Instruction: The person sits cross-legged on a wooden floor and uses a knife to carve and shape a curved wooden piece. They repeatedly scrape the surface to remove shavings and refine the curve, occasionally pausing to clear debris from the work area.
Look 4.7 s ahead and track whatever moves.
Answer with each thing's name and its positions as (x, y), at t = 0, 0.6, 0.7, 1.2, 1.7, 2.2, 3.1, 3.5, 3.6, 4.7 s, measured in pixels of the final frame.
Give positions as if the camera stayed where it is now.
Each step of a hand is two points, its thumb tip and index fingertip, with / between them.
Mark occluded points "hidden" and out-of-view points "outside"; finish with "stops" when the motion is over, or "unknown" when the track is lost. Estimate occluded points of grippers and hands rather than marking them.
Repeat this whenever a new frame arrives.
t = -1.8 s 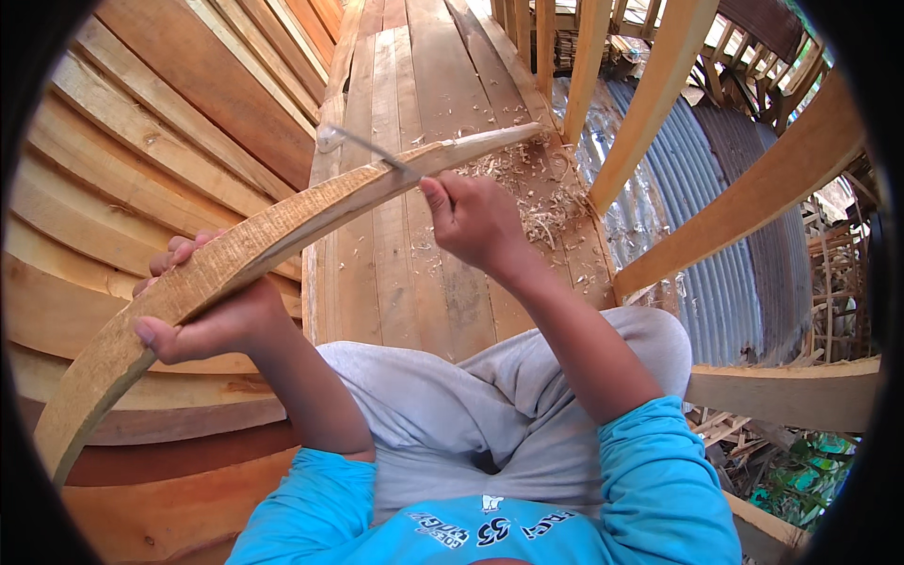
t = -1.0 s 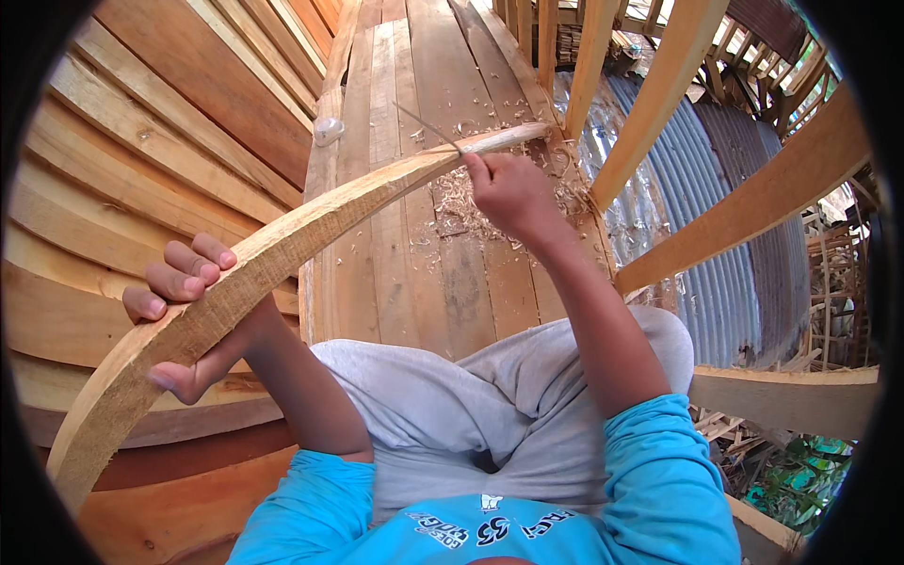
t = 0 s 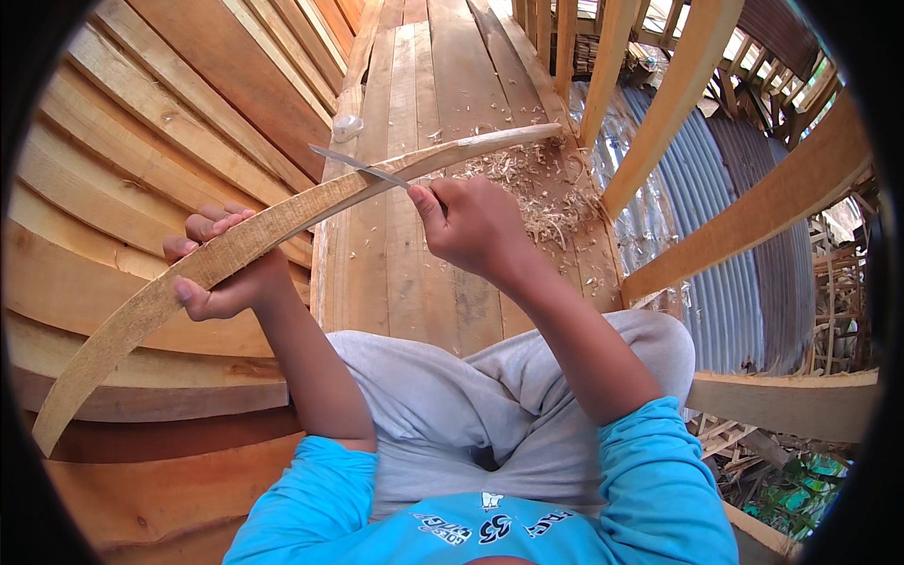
long curved wooden piece: (268, 229) (283, 240) (279, 237) (288, 241) (283, 245) (290, 241) (293, 231) (305, 234) (296, 230) (295, 247)
carving knife with dark handle: (376, 172) (394, 167) (381, 170) (403, 156) (360, 199) (450, 139) (418, 146) (441, 140) (380, 178) (400, 167)
left hand: (173, 288)/(193, 243) (182, 334)/(194, 260) (180, 335)/(192, 260) (188, 356)/(195, 268) (198, 364)/(203, 277) (198, 365)/(204, 274) (185, 328)/(204, 258) (207, 351)/(215, 257) (197, 344)/(206, 260) (184, 399)/(180, 297)
right hand: (414, 194)/(444, 222) (429, 194)/(457, 220) (420, 200)/(449, 227) (429, 190)/(455, 219) (421, 203)/(453, 231) (465, 167)/(480, 197) (450, 174)/(467, 203) (468, 165)/(487, 194) (435, 189)/(460, 216) (456, 179)/(472, 211)

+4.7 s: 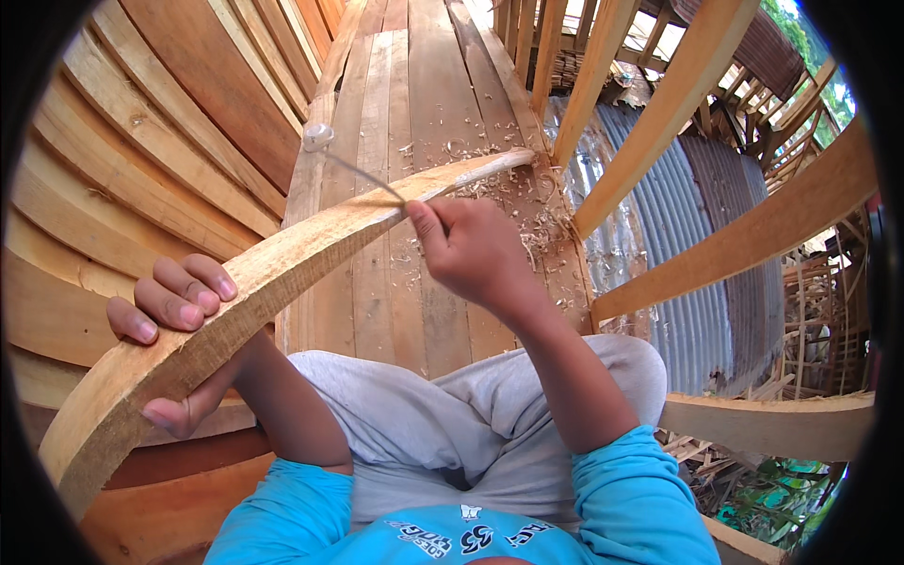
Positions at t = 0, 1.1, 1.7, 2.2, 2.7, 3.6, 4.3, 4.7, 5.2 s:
long curved wooden piece: (268, 274) (275, 264) (263, 268) (259, 268) (268, 266) (267, 263) (259, 269) (257, 263) (250, 256)
carving knife with dark handle: (380, 184) (405, 164) (394, 167) (367, 192) (422, 166) (425, 162) (377, 179) (464, 168) (499, 151)
left hand: (159, 438)/(148, 329) (143, 421)/(152, 311) (141, 407)/(153, 304) (147, 411)/(153, 305) (148, 408)/(156, 302) (146, 404)/(155, 302) (151, 389)/(160, 301) (149, 411)/(152, 305) (144, 391)/(122, 245)
right hand: (438, 199)/(452, 233) (437, 191)/(451, 230) (427, 202)/(443, 234) (416, 212)/(440, 243) (436, 201)/(459, 230) (432, 200)/(450, 226) (421, 204)/(443, 231) (481, 199)/(492, 214) (508, 173)/(499, 191)

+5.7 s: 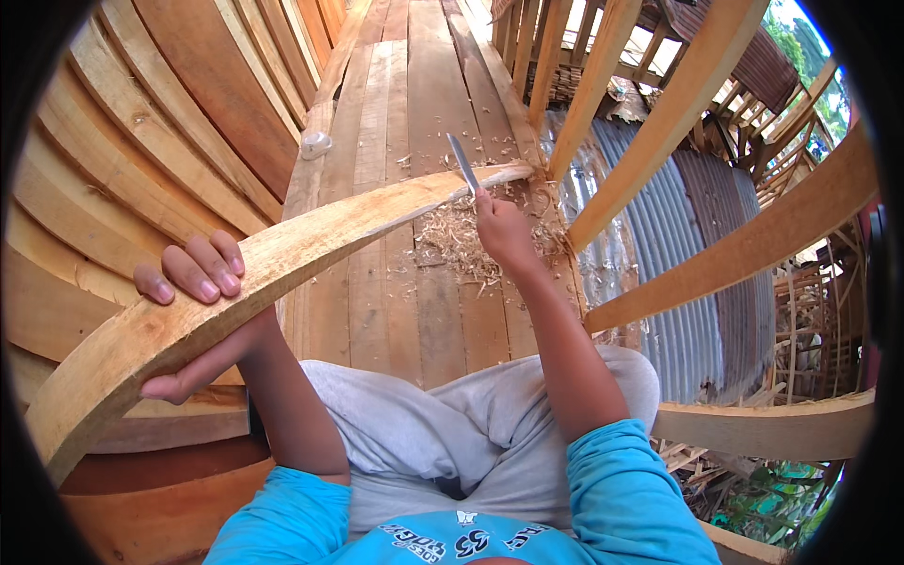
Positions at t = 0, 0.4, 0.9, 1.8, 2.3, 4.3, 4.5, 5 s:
long curved wooden piece: (268, 263) (270, 253) (272, 253) (270, 257) (264, 264) (270, 206) (278, 203) (273, 211)
carving knife with dark handle: (468, 171) (454, 170) (429, 177) (421, 179) (433, 187) (439, 159) (476, 166) (458, 168)
left hand: (154, 421)/(167, 293) (147, 412)/(162, 289) (145, 414)/(162, 292) (144, 418)/(157, 294) (138, 419)/(152, 297) (321, 222)/(236, 166) (350, 235)/(236, 164) (323, 230)/(198, 180)
right hand: (481, 192)/(484, 227) (468, 193)/(472, 229) (463, 198)/(457, 232) (451, 201)/(449, 235) (463, 204)/(457, 234) (461, 185)/(457, 224) (487, 183)/(479, 220) (473, 189)/(467, 226)

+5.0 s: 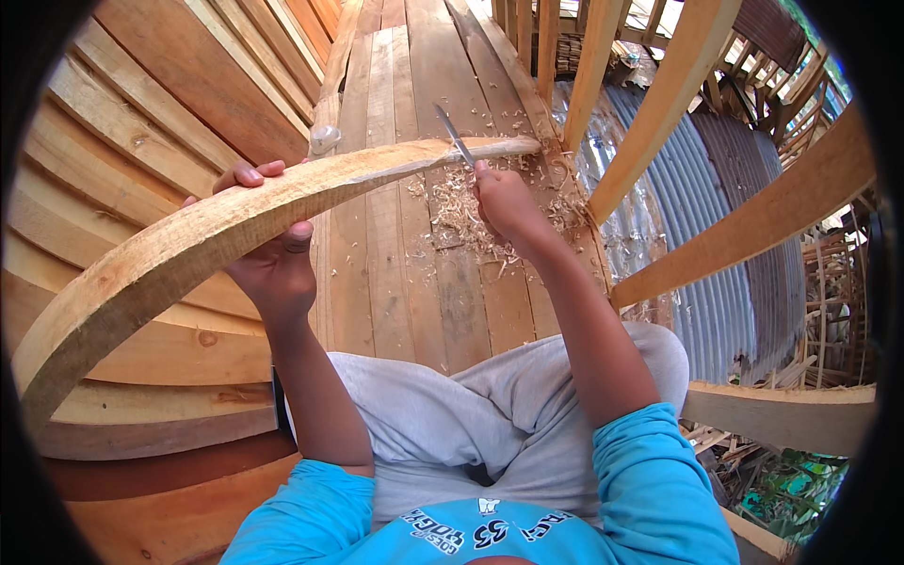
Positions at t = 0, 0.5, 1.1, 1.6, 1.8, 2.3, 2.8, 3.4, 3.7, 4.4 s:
carving knife with dark handle: (460, 145) (442, 138) (442, 142) (438, 139) (429, 144) (427, 143) (422, 150) (422, 150) (449, 122) (518, 176)
left hand: (312, 223)/(188, 191) (320, 232)/(190, 195) (335, 243)/(196, 205) (326, 238)/(189, 201) (328, 235)/(191, 201) (329, 238)/(192, 203) (334, 241)/(191, 205) (338, 240)/(190, 198) (301, 218)/(183, 192) (293, 217)/(183, 190)
right hand: (479, 166)/(477, 204) (459, 160)/(467, 206) (457, 159)/(488, 208) (444, 161)/(477, 209) (443, 163)/(478, 211) (446, 159)/(478, 215) (439, 162)/(482, 219) (444, 160)/(489, 221) (468, 150)/(518, 218) (530, 199)/(561, 205)

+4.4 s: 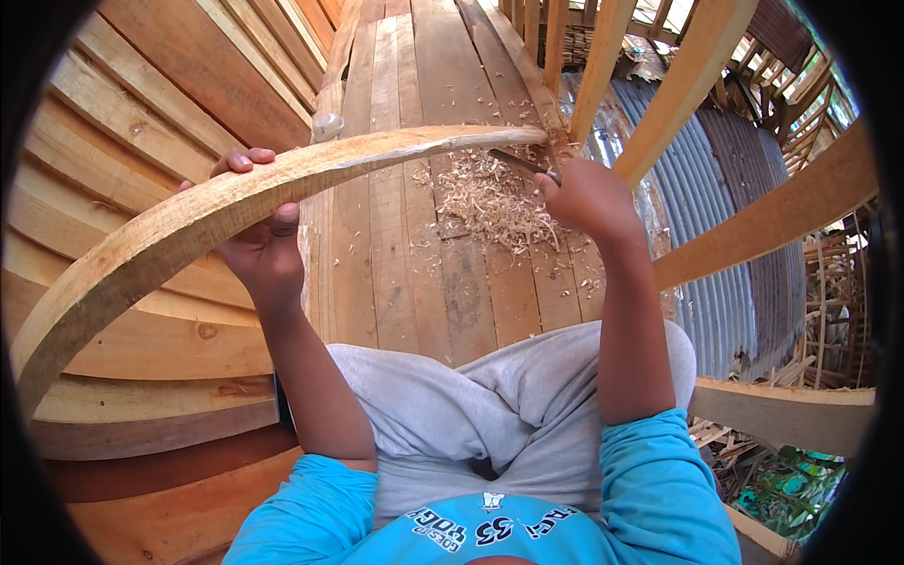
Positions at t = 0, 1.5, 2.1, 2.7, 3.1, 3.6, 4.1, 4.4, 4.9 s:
long curved wooden piece: (258, 194) (276, 208) (269, 212) (277, 214) (269, 212) (285, 213) (256, 204) (251, 251) (250, 258)
carving knife with dark handle: (527, 165) (487, 134) (403, 143) (479, 141) (429, 136) (409, 132) (413, 140) (384, 152) (395, 144)
left hand: (298, 204)/(182, 177) (365, 231)/(198, 185) (352, 226)/(195, 185) (365, 223)/(201, 186) (345, 206)/(193, 188) (366, 202)/(197, 199) (220, 251)/(217, 170) (216, 278)/(213, 215) (219, 290)/(210, 233)
right hand: (538, 189)/(570, 196) (520, 147)/(510, 182) (466, 160)/(461, 204) (501, 155)/(488, 191) (476, 160)/(466, 206) (463, 155)/(455, 202) (462, 155)/(468, 212) (421, 173)/(453, 220) (434, 172)/(451, 211)

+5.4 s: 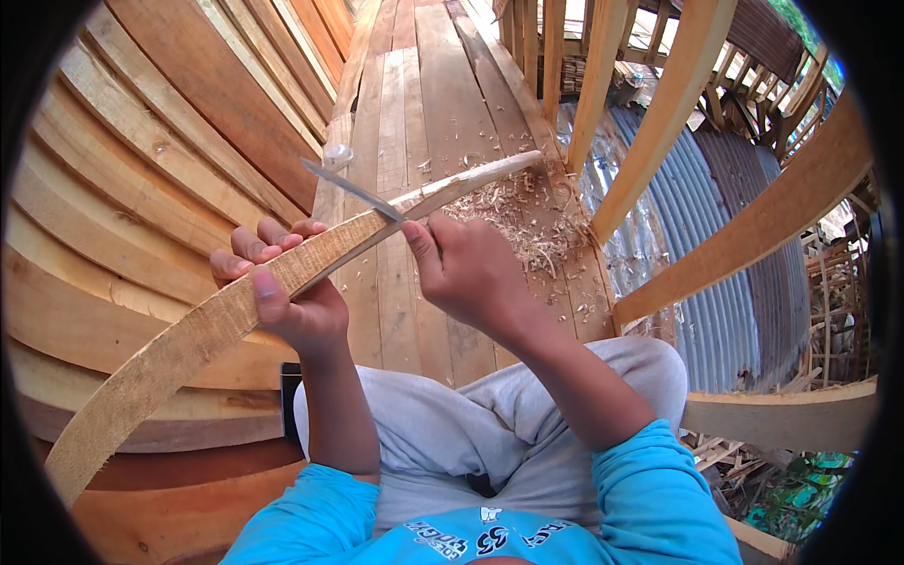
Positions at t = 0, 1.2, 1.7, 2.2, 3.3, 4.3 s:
long curved wooden piece: (275, 280) (310, 278) (313, 267) (303, 258) (316, 274) (310, 271)
carving knife with dark handle: (370, 199) (477, 175) (476, 143) (429, 175) stops
left hand: (259, 265)/(261, 269) (271, 307)/(254, 283) (266, 303)/(250, 276) (252, 300)/(231, 277) (300, 304)/(275, 280) (292, 289)/(266, 271)
right hand: (416, 220)/(441, 249) (494, 205)/(508, 223) (510, 170)/(506, 184) (457, 193)/(456, 225) (452, 187)/(480, 236) (444, 211)/(450, 218)

